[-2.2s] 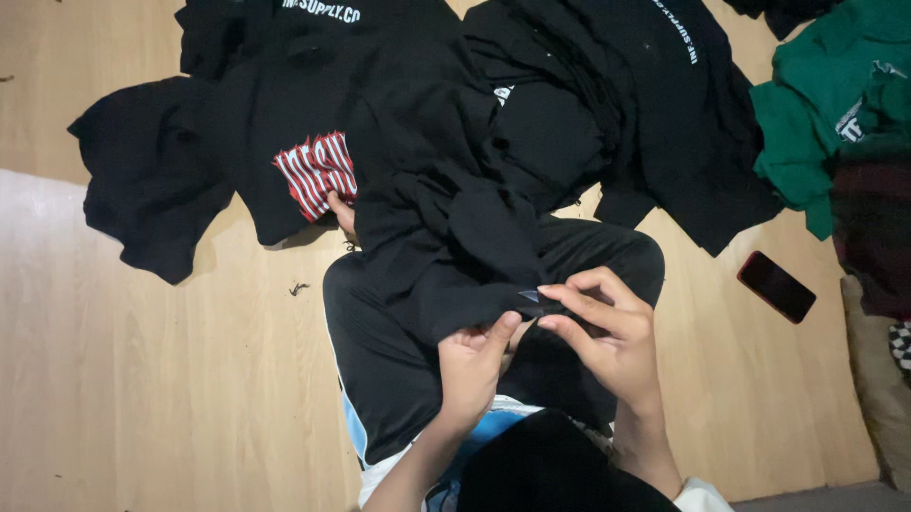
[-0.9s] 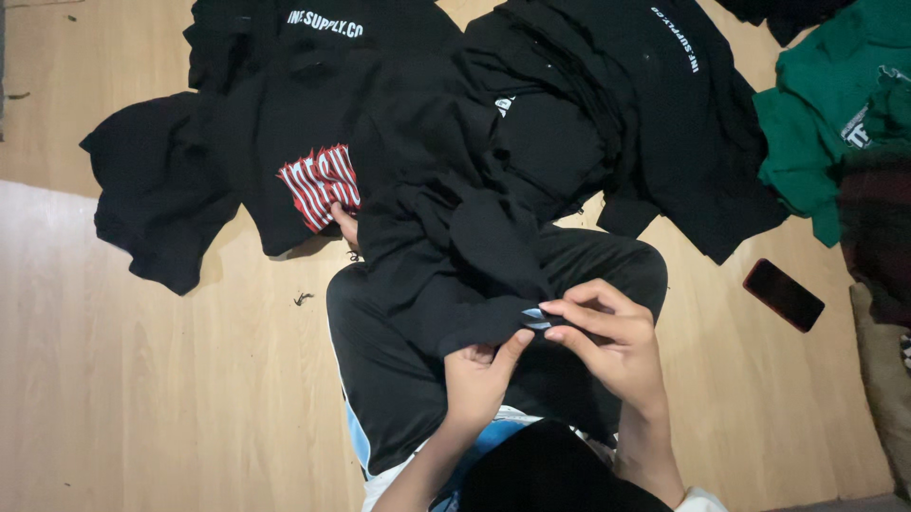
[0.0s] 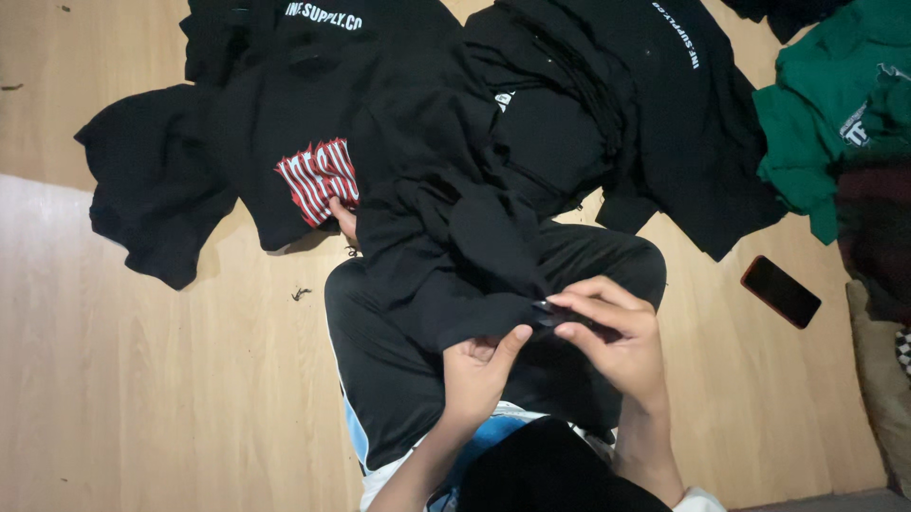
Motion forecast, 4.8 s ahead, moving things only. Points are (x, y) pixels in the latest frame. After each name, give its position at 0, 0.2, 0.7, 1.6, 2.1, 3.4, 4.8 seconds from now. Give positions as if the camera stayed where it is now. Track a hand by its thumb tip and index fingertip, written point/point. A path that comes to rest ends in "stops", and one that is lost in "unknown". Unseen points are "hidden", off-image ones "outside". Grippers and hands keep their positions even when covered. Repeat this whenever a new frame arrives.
small black thread snips: (561, 314) (557, 316) (556, 315) (560, 315) (554, 312) (552, 391) (556, 345)
left hand: (526, 337)/(519, 328) (528, 339)/(521, 328) (531, 339)/(526, 322) (512, 330)/(527, 341) (503, 332)/(511, 330) (507, 411)/(504, 353) (456, 330)/(458, 297)
right hand: (557, 333)/(552, 306) (555, 332)/(551, 306) (551, 331)/(549, 311) (555, 334)/(551, 305) (550, 329)/(544, 301) (551, 359)/(545, 356) (567, 335)/(561, 330)

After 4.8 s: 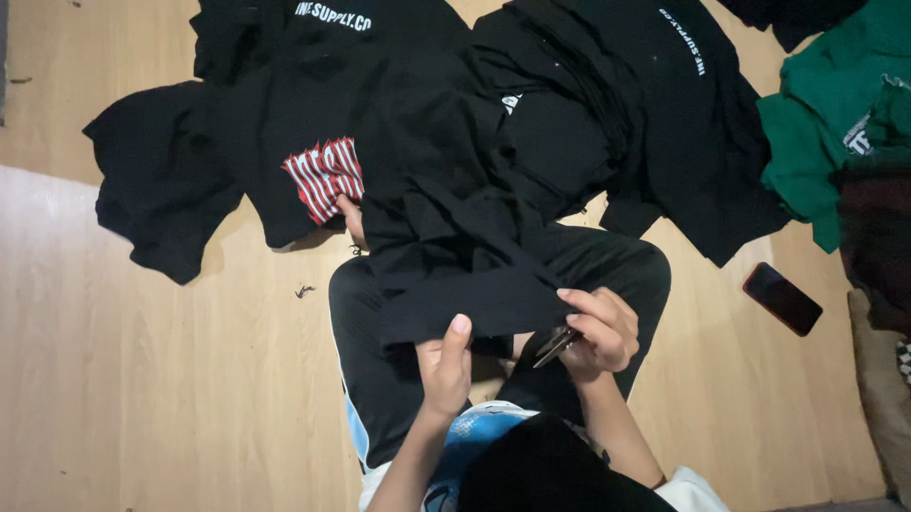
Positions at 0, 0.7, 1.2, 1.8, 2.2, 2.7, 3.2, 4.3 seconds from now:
black hoodie with red and white print: (411, 193) (432, 217) (431, 215) (429, 216) (435, 216) (428, 219) (424, 212) (424, 209)
small black thread snips: (561, 343) (619, 389) (620, 384) (579, 405) (594, 413) (567, 409) (595, 358) (583, 354)
left hand: (460, 328)/(463, 294) (558, 356)/(556, 329) (560, 346)/(553, 332) (534, 352)/(534, 364) (519, 359)/(525, 397) (541, 364)/(522, 398) (538, 361)/(538, 351) (544, 365)/(545, 373)
right hand: (572, 333)/(566, 328) (613, 384)/(617, 366) (616, 377)/(628, 360) (591, 388)/(583, 372) (606, 390)/(591, 378) (573, 375)/(563, 368) (582, 374)/(587, 341) (578, 367)/(579, 342)

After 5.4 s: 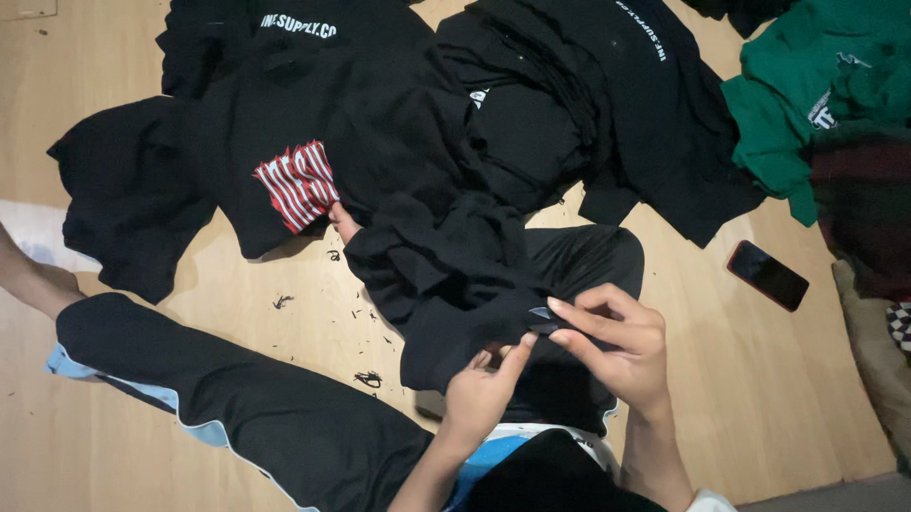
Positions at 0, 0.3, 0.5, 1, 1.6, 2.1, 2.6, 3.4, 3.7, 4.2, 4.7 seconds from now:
small black thread snips: (559, 321) (561, 321) (560, 322) (562, 326) (564, 331) (573, 332) (582, 324) (573, 314) (547, 326) stops
left hand: (532, 375)/(534, 342) (536, 351)/(535, 358) (533, 355)/(534, 357) (531, 349)/(526, 376) (510, 347)/(479, 390) (463, 341)/(455, 388) (516, 338)/(507, 328) (505, 334)/(512, 339) (508, 344)/(501, 326) (519, 349)/(508, 332) (522, 348)/(512, 334)
right hand: (555, 338)/(557, 308) (555, 337)/(558, 310) (556, 337)/(558, 312) (559, 335)/(560, 318) (541, 338)/(535, 314) (532, 331)/(550, 324) (546, 336)/(550, 304) (577, 350)/(553, 296) (542, 340)/(536, 313) (541, 341)/(534, 315) (546, 335)/(539, 320)

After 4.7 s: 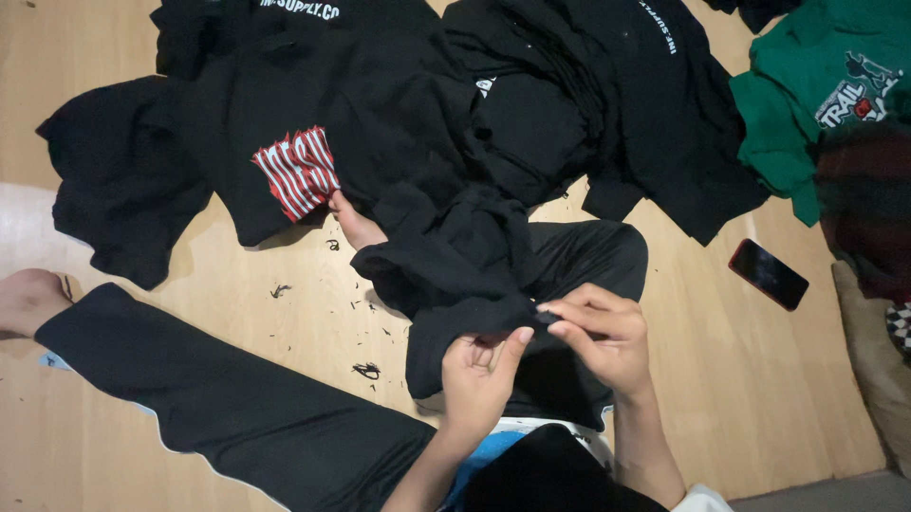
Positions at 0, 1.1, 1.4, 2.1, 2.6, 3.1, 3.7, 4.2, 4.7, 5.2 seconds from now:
left hand: (525, 343)/(515, 329) (530, 346)/(518, 330) (521, 341)/(510, 377) (526, 343)/(533, 350) (531, 345)/(532, 358) (529, 340)/(499, 382) (527, 350)/(512, 394) (527, 352)/(516, 391) (527, 355)/(520, 387) (530, 359)/(528, 389)
right hand: (552, 331)/(545, 315) (563, 329)/(555, 301) (547, 337)/(545, 308) (550, 335)/(545, 313) (549, 336)/(545, 307) (561, 334)/(559, 302) (554, 346)/(553, 317) stops

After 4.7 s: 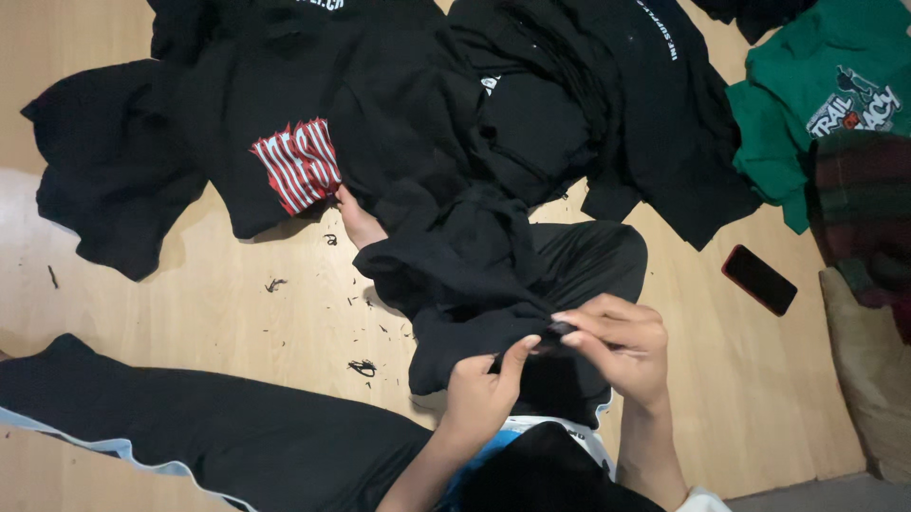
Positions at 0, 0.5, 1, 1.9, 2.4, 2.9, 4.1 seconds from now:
small black thread snips: (567, 330) (568, 330) (565, 330) (577, 309) (599, 322) (575, 415) (571, 368)
left hand: (532, 354)/(524, 386) (534, 358)/(530, 388) (532, 359)/(530, 379) (527, 347)/(484, 393) (463, 347)/(470, 349) (536, 419)/(517, 338) (516, 353)/(498, 353)
right hand: (565, 340)/(560, 323) (560, 344)/(558, 316) (556, 346)/(554, 323) (544, 358)/(561, 292) (582, 314)/(591, 308) (576, 376)/(576, 371) (529, 362)/(543, 344)

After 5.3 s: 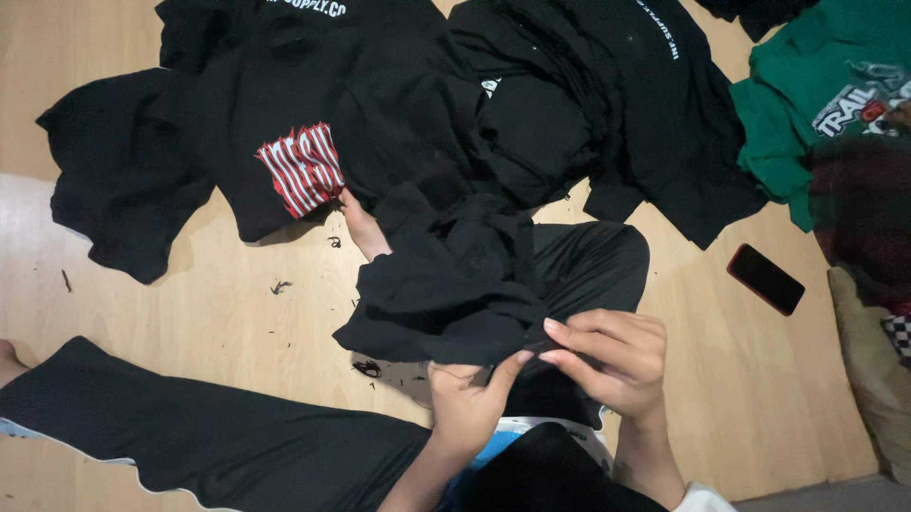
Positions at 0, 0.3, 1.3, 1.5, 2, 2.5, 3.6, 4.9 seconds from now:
small black thread snips: (555, 343) (553, 343) (555, 313) (586, 315) (660, 321) (703, 267) (680, 237) (570, 291)
left hand: (528, 358)/(521, 356) (529, 359)/(524, 356) (524, 367)/(524, 365) (522, 374)/(511, 360) (525, 347)/(529, 337) (499, 303)/(458, 278) (517, 378)/(505, 352) (414, 257)/(418, 239)
right hand: (543, 357)/(550, 337) (541, 357)/(547, 339) (520, 335)/(523, 305) (543, 308)/(547, 307) (618, 310)/(608, 312) (617, 277)/(615, 271) (594, 258)/(608, 228) (592, 304)/(567, 252)

